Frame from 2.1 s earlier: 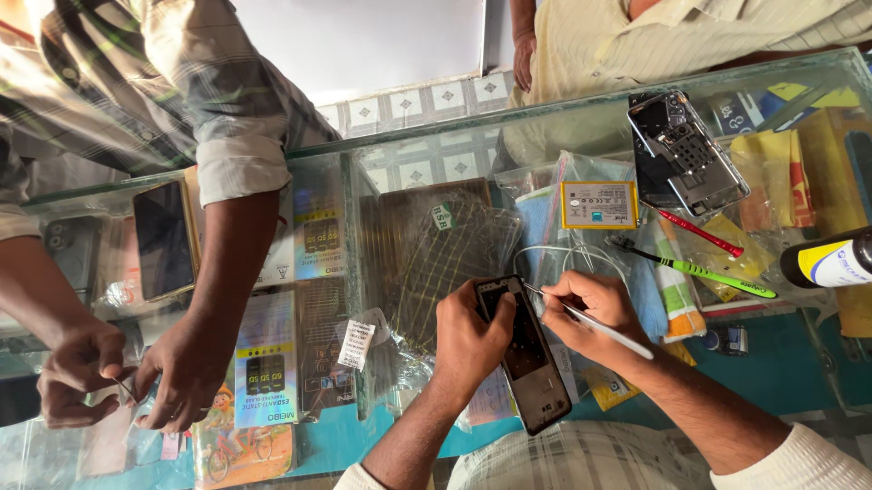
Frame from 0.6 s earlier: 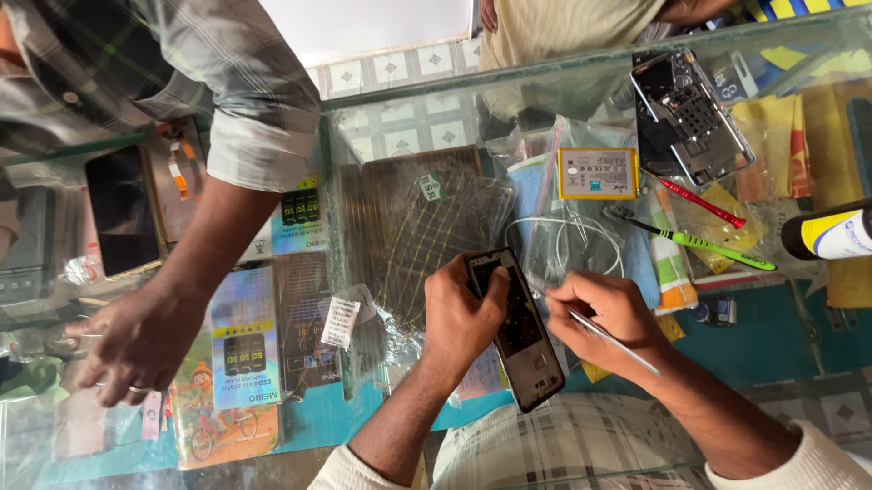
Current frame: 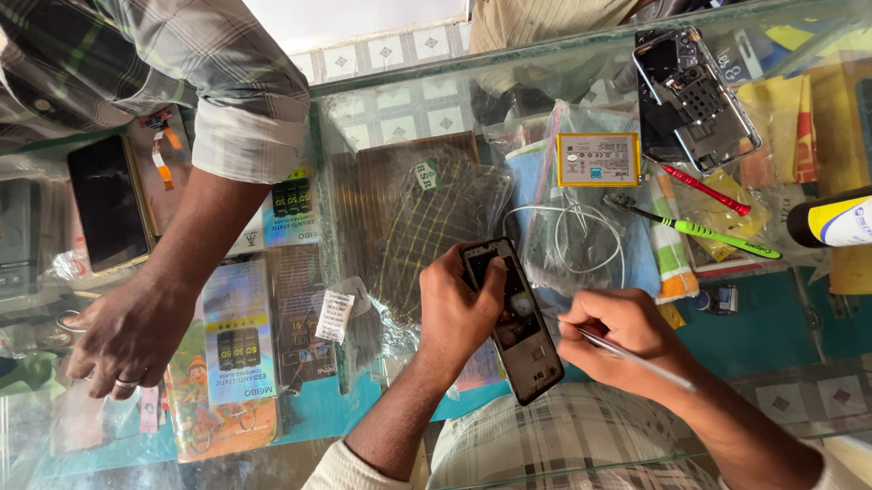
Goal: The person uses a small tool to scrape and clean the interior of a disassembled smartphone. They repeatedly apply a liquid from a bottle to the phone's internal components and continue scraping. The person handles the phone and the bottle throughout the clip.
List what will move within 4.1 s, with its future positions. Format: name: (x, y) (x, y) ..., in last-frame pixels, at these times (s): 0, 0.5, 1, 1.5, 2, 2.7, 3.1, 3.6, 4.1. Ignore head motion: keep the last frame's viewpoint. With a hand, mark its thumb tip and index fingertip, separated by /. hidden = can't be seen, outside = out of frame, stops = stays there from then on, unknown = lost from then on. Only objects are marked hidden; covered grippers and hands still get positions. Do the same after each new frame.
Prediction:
thin metal scraping tool: (627, 354) (647, 414) (649, 435) (585, 320) (566, 290) (562, 294) (554, 294) (556, 295) (563, 293)
right hand: (556, 326)/(569, 322) (577, 378)/(593, 370) (580, 405)/(596, 392) (540, 295)/(549, 288) (525, 267)/(528, 256) (520, 269)/(524, 260) (512, 278)/(516, 264) (514, 274)/(520, 262) (524, 268)/(528, 258)

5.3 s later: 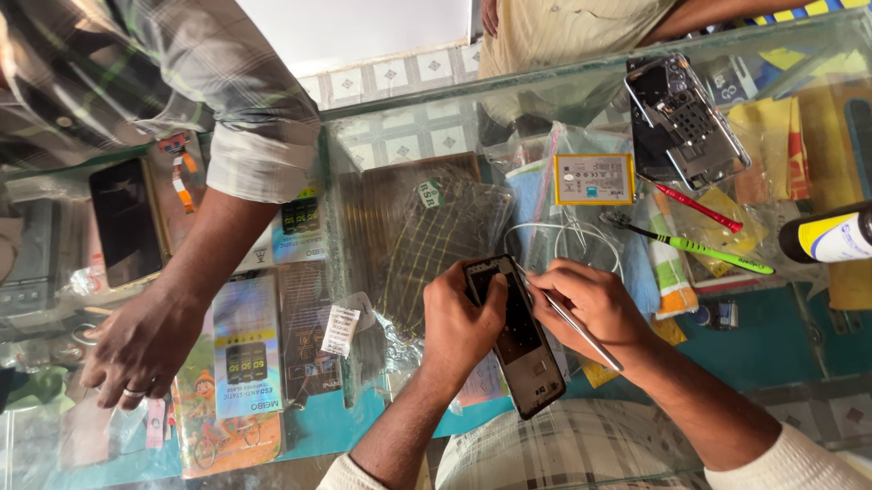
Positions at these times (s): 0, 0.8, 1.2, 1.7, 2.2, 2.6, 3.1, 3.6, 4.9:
black and silver phone display frame: (515, 336) (516, 331) (512, 331) (506, 313) (496, 315) (497, 309) (516, 320) (512, 323) (499, 303)
thin metal scraping tool: (571, 321) (591, 337) (646, 422) (654, 345) (624, 314) stops
green and black toothbrush: (694, 246) (694, 246) (694, 246) (694, 246) (694, 246) (698, 239) (549, 297) (592, 346) (566, 460)
left hand: (498, 277)/(491, 269) (498, 273)/(490, 269) (496, 272)/(487, 267) (493, 259)/(485, 249) (492, 265)/(484, 249) (491, 259)/(485, 249) (494, 265)/(487, 258) (494, 268)/(486, 266) (474, 255)/(465, 251)
right hand: (531, 296)/(531, 281) (544, 317)/(538, 296) (585, 403)/(575, 386) (630, 319)/(605, 284) (678, 267)/(679, 227) (695, 264)/(692, 215) (557, 309)/(521, 253) (597, 366)/(556, 303) (584, 454)/(543, 407)

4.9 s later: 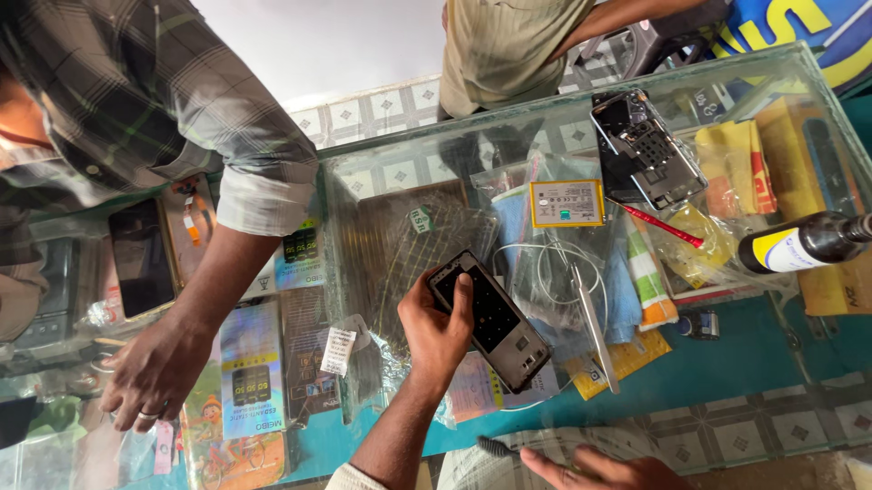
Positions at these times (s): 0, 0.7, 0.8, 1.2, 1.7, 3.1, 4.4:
black and silver phone display frame: (489, 321) (495, 338) (498, 340) (500, 340) stops
green and black toothbrush: (552, 465) (657, 284) stops
dark bottle with white and yellow label: (798, 244) (799, 243) (800, 239) (617, 316) (609, 285) (565, 309) (586, 320)
left hand: (464, 276)/(456, 273) (486, 288)/(477, 282) (487, 288)/(477, 284) (494, 292)/(487, 282) (494, 294)/(486, 282) (503, 298)/(498, 282) (503, 297)/(499, 282)
right hand: (576, 465)/(535, 419) (757, 255)/(803, 252) (757, 252)/(790, 247) (612, 338)/(607, 287) (595, 311)/(624, 253) (566, 333)/(577, 275) (586, 344)/(598, 286)

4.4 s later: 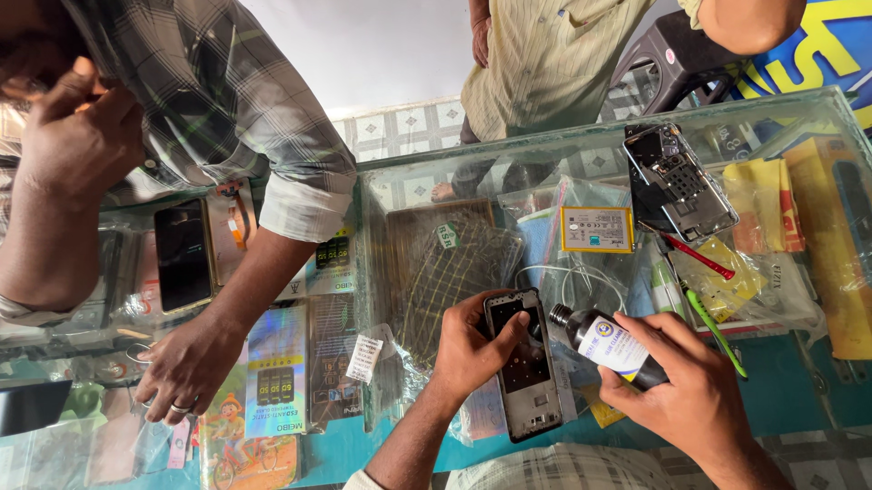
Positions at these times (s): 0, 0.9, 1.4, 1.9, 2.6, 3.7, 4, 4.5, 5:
black and silver phone display frame: (523, 365) (524, 364) (524, 362) (518, 354) (492, 316) (493, 321) (492, 327) (495, 339) (499, 345)
dark bottle with white and yellow label: (610, 346) (610, 347) (621, 383) (637, 424) (617, 447) (643, 407) (653, 412) (654, 428) (653, 428)
left hand: (525, 318)/(520, 302) (525, 319)/(521, 300) (524, 316)/(519, 301) (515, 309)/(511, 292) (462, 284)/(451, 265) (463, 286)/(454, 268) (463, 283)/(459, 272) (468, 286)/(471, 289) (476, 289)/(478, 293)
right hand: (607, 371)/(622, 313) (607, 371)/(619, 313) (618, 406)/(630, 348) (638, 450)/(648, 388) (619, 467)/(628, 407) (640, 428)/(655, 371) (651, 428)/(667, 371) (653, 451)/(662, 389) (652, 450)/(660, 389)

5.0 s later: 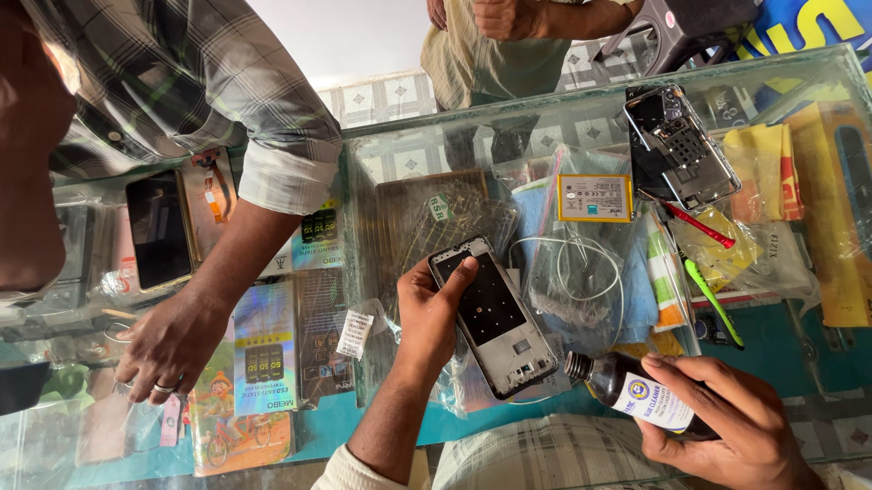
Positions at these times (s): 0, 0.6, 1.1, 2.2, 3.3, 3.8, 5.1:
black and silver phone display frame: (493, 317) (499, 326) (502, 332) (509, 342) (512, 351) (513, 355) (514, 377)
dark bottle with white and yellow label: (646, 396) (645, 398) (642, 397) (638, 384) (636, 387) (637, 381) (647, 345)
left hand: (470, 261)/(471, 266) (481, 269)/(483, 271) (490, 275)/(491, 277) (500, 282)/(500, 287) (510, 293)/(511, 294) (514, 296)/(515, 295) (534, 326)/(532, 323)
right hand: (645, 418)/(654, 359) (646, 419)/(651, 362) (645, 418)/(646, 361) (638, 403)/(639, 346) (641, 404)/(641, 350) (644, 398)/(642, 346) (649, 362)/(659, 309)

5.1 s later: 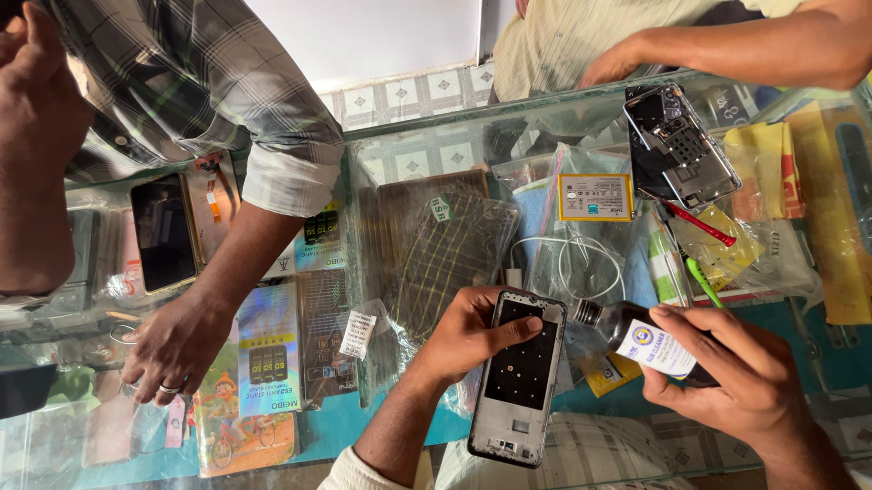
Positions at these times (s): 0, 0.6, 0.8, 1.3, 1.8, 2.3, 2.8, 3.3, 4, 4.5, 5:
black and silver phone display frame: (516, 377) (515, 355) stops
thin metal scraping tool: (674, 276) (674, 276) (674, 276) (677, 280) (622, 301) (601, 304) (598, 305) (593, 309) (588, 312) (597, 309) (599, 307)
dark bottle with white and yellow label: (649, 343) (770, 252) (820, 256) stops
left hand: (536, 326)/(534, 323) (521, 303)/(517, 292) (518, 303)/(510, 294) (511, 299)/(506, 300) (515, 299)/(509, 295) (516, 298)/(508, 291) (515, 300)/(509, 298) stops
right hand: (652, 361)/(660, 308) (751, 284)/(825, 240) (775, 269)/(830, 253) (663, 294)/(685, 286) (617, 295)/(604, 267) (555, 294)/(548, 269) (551, 301)/(545, 284) (549, 301)/(543, 286) (544, 305)/(542, 291) (557, 304)/(555, 291) (558, 308)/(553, 289)

